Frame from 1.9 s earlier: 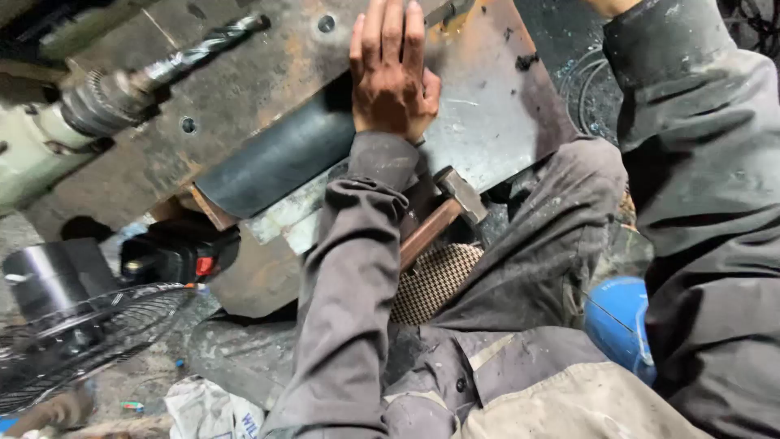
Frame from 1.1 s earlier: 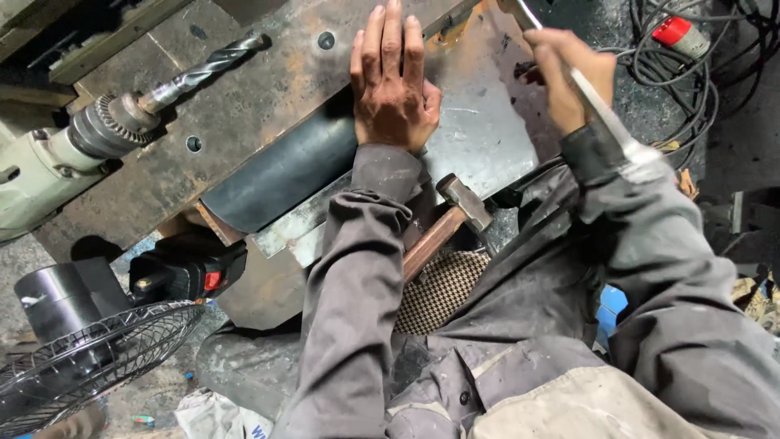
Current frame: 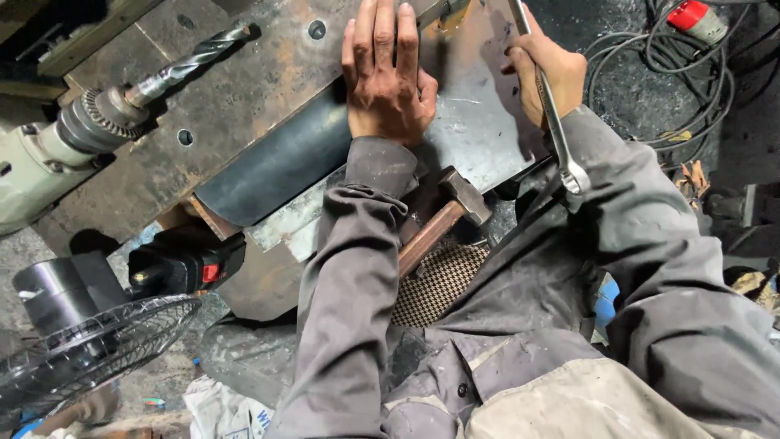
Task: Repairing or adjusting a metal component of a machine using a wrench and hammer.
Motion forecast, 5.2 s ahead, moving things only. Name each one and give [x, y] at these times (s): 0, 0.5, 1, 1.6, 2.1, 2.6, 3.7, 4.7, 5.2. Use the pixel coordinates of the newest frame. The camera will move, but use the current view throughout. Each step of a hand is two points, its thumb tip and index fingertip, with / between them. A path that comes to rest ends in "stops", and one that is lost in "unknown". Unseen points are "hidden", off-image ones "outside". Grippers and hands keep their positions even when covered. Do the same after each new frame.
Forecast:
silver combination wrench: [544, 88] [543, 89] [543, 91] [586, 53] [642, 38] [665, 44] [492, 134] [550, 54] [545, 42]
left hand: [406, 77]/[402, 11] [399, 72]/[396, 8] [407, 77]/[400, 12] [403, 68]/[396, 10] [395, 74]/[388, 13] stops
right hand: [512, 48]/[508, 44] [540, 15]/[537, 16] [512, 58]/[510, 46] [567, 14]/[560, 5] [545, 35]/[528, 35] [603, 12]/[570, 23] [473, 218]/[502, 168] [577, 98]/[579, 93] [564, 86]/[578, 81]

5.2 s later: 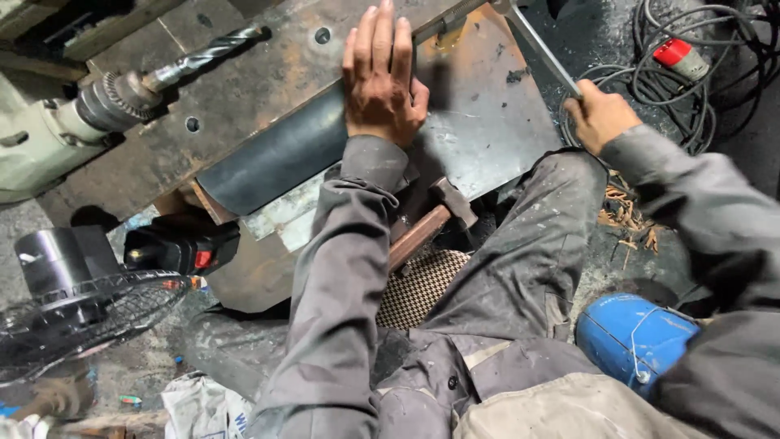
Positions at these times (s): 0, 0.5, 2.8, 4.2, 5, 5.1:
silver combination wrench: [548, 59] hidden [672, 37] [666, 26] [546, 86] [544, 85]
right hand: [565, 100]/[579, 96] [741, 52]/[746, 38] [702, 62]/[712, 54] [690, 79]/[702, 78] [563, 132]/[575, 138] [561, 132]/[573, 139]

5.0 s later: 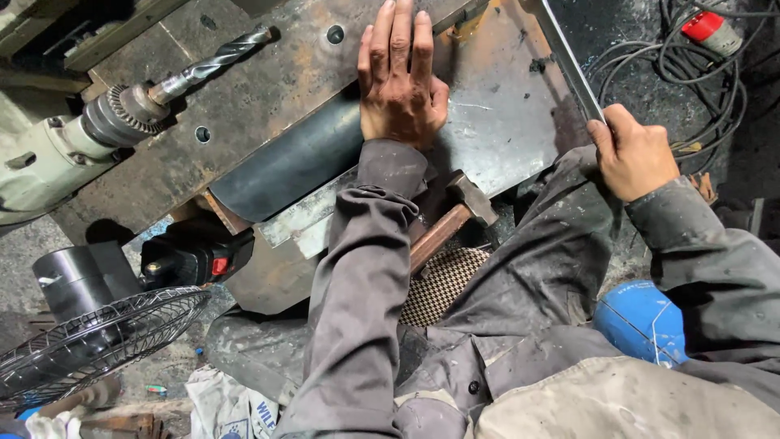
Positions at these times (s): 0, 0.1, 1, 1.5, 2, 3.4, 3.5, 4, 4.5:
silver combination wrench: [573, 71] [572, 70] [557, 75] [562, 82] hidden hidden hidden [515, 157] [593, 108]
left hand: [419, 74]/[422, 11] [421, 74]/[422, 12] [425, 75]/[422, 16] [423, 74]/[424, 16] [423, 66]/[420, 4] [427, 61]/[415, 7] [435, 63]/[424, 9] [425, 63]/[417, 17] [426, 66]/[416, 17]
right hand: [591, 121]/[603, 128] [589, 121]/[601, 128] [561, 151]/[575, 111] [648, 133]/[617, 122] [739, 63]/[721, 40] unknown

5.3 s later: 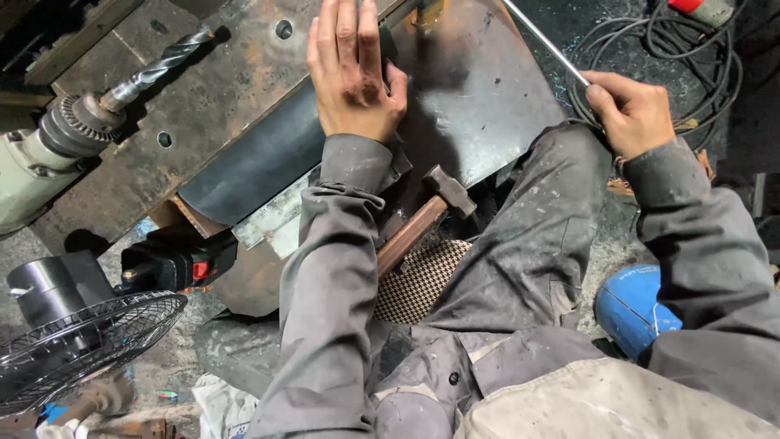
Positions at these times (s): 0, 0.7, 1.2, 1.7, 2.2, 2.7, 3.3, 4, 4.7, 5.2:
silver combination wrench: [551, 46] [533, 18] outside outside [546, 30] [537, 16] [566, 24] [565, 28] [545, 22] [538, 17]
left hand: [382, 67]/outside [387, 69]/outside [381, 66]/outside [375, 76]/[360, 15] [381, 75]/[368, 9] [387, 72]/[373, 7] [380, 72]/[364, 8] [383, 72]/[366, 8] [390, 72]/[379, 6] [392, 71]/[381, 5]
right hand: [593, 89]/[587, 76] [575, 49]/[573, 57] [620, 31]/[633, 38] [668, 31]/[679, 34] [579, 71]/[596, 79] [562, 55]/[578, 65] [597, 83]/[637, 62] [583, 73]/[602, 84] [566, 53]/[584, 67] [557, 46]/[575, 60]

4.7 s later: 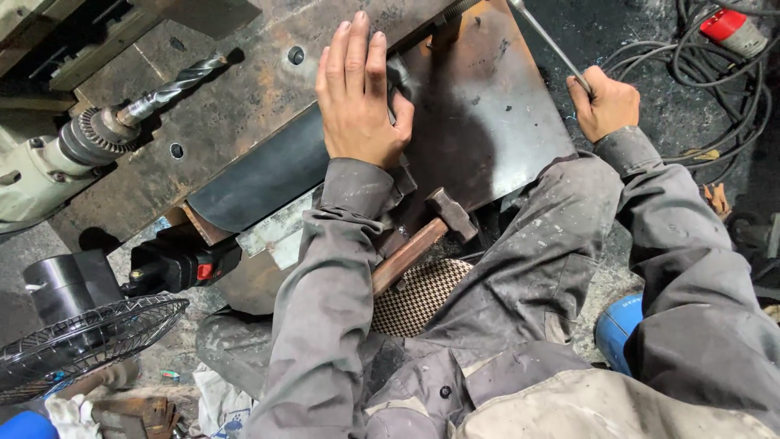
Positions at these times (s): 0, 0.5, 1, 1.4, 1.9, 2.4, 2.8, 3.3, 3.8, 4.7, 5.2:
silver combination wrench: [553, 49] [546, 44] [548, 44] [577, 38] [598, 58] [548, 51] [540, 46] [558, 36] [576, 34] [554, 47] [547, 45]
left hand: [390, 93]/[380, 33] [392, 92]/[382, 32] [392, 95]/[379, 34] [389, 95]/[374, 37] [393, 94]/[377, 38] [388, 96]/[379, 34] [390, 97]/[381, 32] [398, 87]/[384, 40] [399, 92]/[395, 39] [392, 97]/[381, 39] [394, 97]/[386, 41]
right hand: [572, 81]/[589, 96] [563, 74]/[580, 89] [558, 87]/[579, 93] [603, 128]/[643, 93] [624, 114]/[647, 123] [567, 79]/[584, 89] [555, 81]/[574, 86] [576, 100]/[589, 102] [617, 112]/[635, 127] [570, 80]/[589, 96] [565, 76]/[583, 91]

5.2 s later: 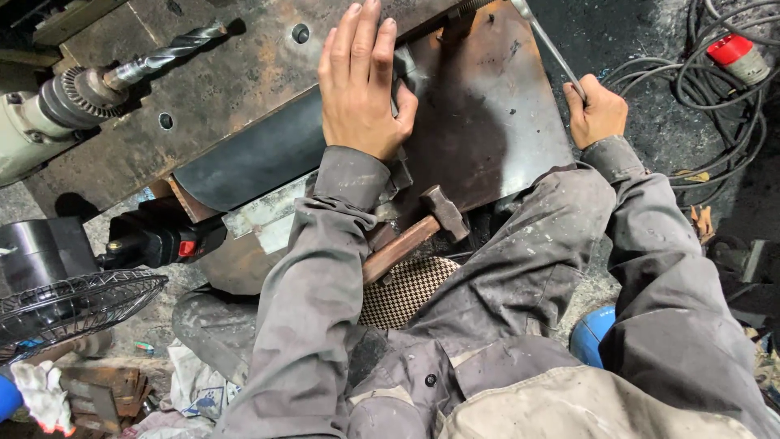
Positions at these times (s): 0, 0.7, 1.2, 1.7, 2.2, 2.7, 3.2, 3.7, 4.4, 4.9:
silver combination wrench: [552, 51] [545, 53] [552, 53] [550, 81] [568, 81] [560, 62] [555, 44] [553, 67] [509, 107] [491, 107]
left hand: [392, 87]/[389, 27] [391, 96]/[386, 33] [386, 96]/[382, 41] [380, 96]/[371, 50] [379, 95]/[368, 48] [388, 94]/[382, 31] [394, 91]/[388, 29] [376, 89]/[372, 30] [367, 99]/[356, 48] [367, 100]/[350, 51]
right hand: [566, 85]/[582, 102] [552, 84]/[570, 95] [557, 103]/[568, 106] [568, 161]/[596, 139] [585, 154]/[631, 141] [585, 104]/[596, 111] [571, 82]/[587, 89] [562, 128]/[586, 122] [509, 197]/[516, 171] [512, 196]/[514, 175]

